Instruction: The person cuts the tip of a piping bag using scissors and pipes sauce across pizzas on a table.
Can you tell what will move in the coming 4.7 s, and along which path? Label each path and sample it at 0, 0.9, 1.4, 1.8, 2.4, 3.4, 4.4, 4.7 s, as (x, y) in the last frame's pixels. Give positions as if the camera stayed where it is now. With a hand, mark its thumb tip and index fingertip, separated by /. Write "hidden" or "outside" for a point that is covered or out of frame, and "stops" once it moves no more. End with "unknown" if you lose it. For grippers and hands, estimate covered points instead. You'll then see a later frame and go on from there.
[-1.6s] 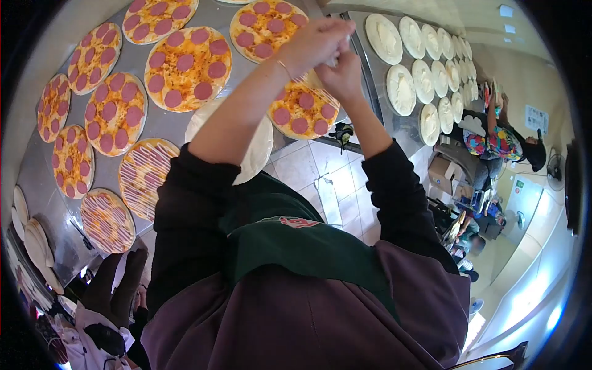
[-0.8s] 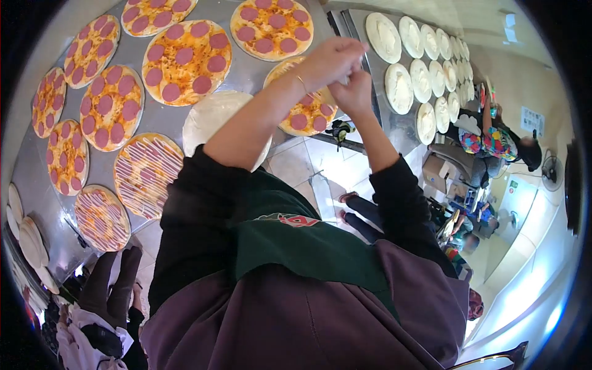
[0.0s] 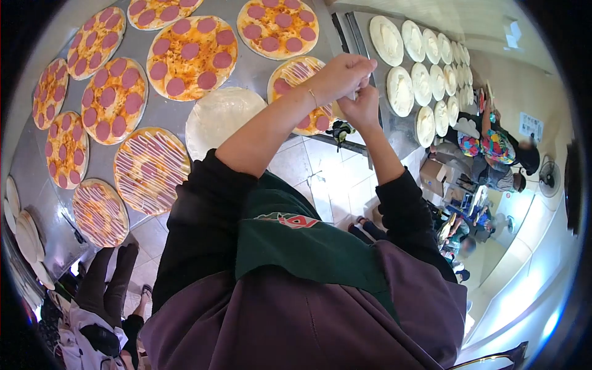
piping bag of white sauce: (348, 98) (327, 83) (337, 107) (304, 78) (296, 78) (317, 104) (316, 111) (325, 99)
left hand: (375, 63)/(368, 76) (355, 43)/(352, 57) (363, 68)/(357, 83) (325, 32)/(323, 49) (319, 34)/(318, 52) (337, 62)/(333, 79) (333, 72)/(330, 88) (348, 58)/(343, 75)
right hand: (334, 90)/(341, 84) (317, 78)/(324, 72) (321, 99)/(330, 92) (292, 73)/(300, 67) (284, 75)/(293, 69) (304, 98)/(312, 92) (304, 103)/(307, 95) (306, 94)/(311, 85)

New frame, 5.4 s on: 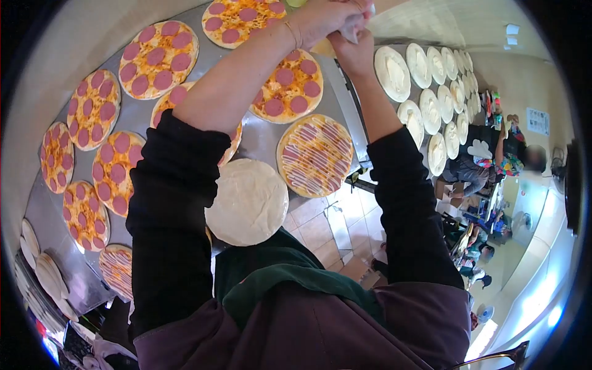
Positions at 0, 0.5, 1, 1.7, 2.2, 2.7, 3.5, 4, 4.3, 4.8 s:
piping bag of white sauce: (344, 35) (322, 26) (297, 11) (284, 8) (306, 24) (320, 38) (315, 44) (300, 38) (292, 36) (313, 57)
left hand: outside/(373, 13) outside/(337, 3) outside outside outside (333, 2)/(337, 11) (327, 8)/(326, 19) (312, 0)/(314, 11) outside/(306, 5) (330, 21)/(333, 28)
right hand: (327, 32)/(332, 22) (310, 27)/(316, 25) (285, 11)/(295, 9) (270, 10)/(283, 6) (290, 26)/(303, 24) (301, 35)/(311, 30) (297, 43)/(309, 40) (284, 40)/(298, 36) (276, 36)/(293, 32) (296, 55)/(309, 53)

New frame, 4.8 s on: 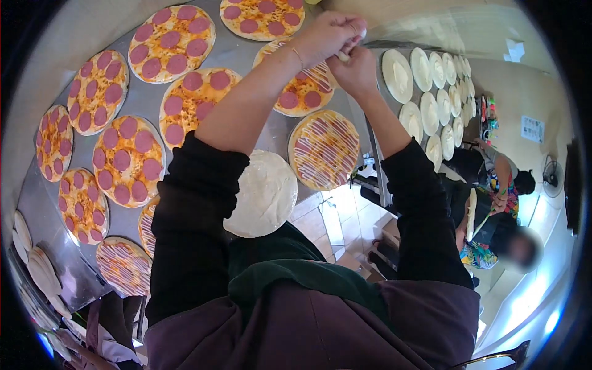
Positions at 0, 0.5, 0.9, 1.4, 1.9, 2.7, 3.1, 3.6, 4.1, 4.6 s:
piping bag of white sauce: (341, 56) (300, 25) (324, 46) (329, 60) (285, 30) (303, 56) (281, 41) (314, 72) (307, 73) (278, 60)
left hand: (365, 26)/(366, 33) outside (346, 6)/(344, 20) (346, 21)/(347, 32) outside (314, 10)/(317, 25) outside/(293, 5) (328, 28)/(332, 41) (320, 30)/(321, 46) (283, 11)/(288, 30)
right hand: (323, 53)/(334, 51) (283, 24)/(296, 20) (306, 44)/(318, 40) (311, 56)/(322, 52) (268, 32)/(281, 26) (288, 55)/(298, 47) (266, 42)/(278, 37) (296, 69)/(306, 64) (290, 71)/(299, 63) (264, 60)/(276, 54)

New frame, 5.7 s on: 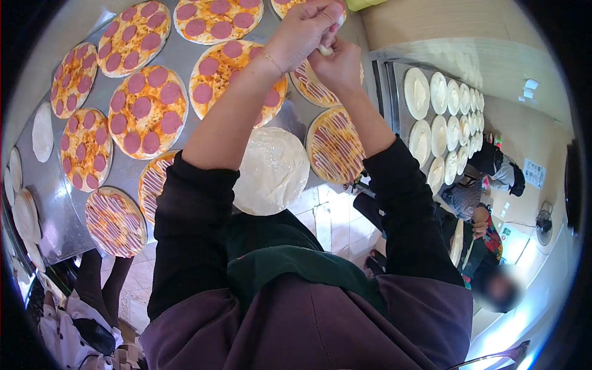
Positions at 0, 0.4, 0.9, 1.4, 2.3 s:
piping bag of white sauce: (325, 51) (345, 64) (269, 8) (286, 21) (237, 4)
left hand: (338, 10)/(338, 27) (361, 23)/(363, 39) outside outside outside
right hand: (308, 49)/(319, 49) (327, 61)/(333, 54) (255, 3)/(263, 0) (269, 19)/(281, 19) (225, 1)/outside

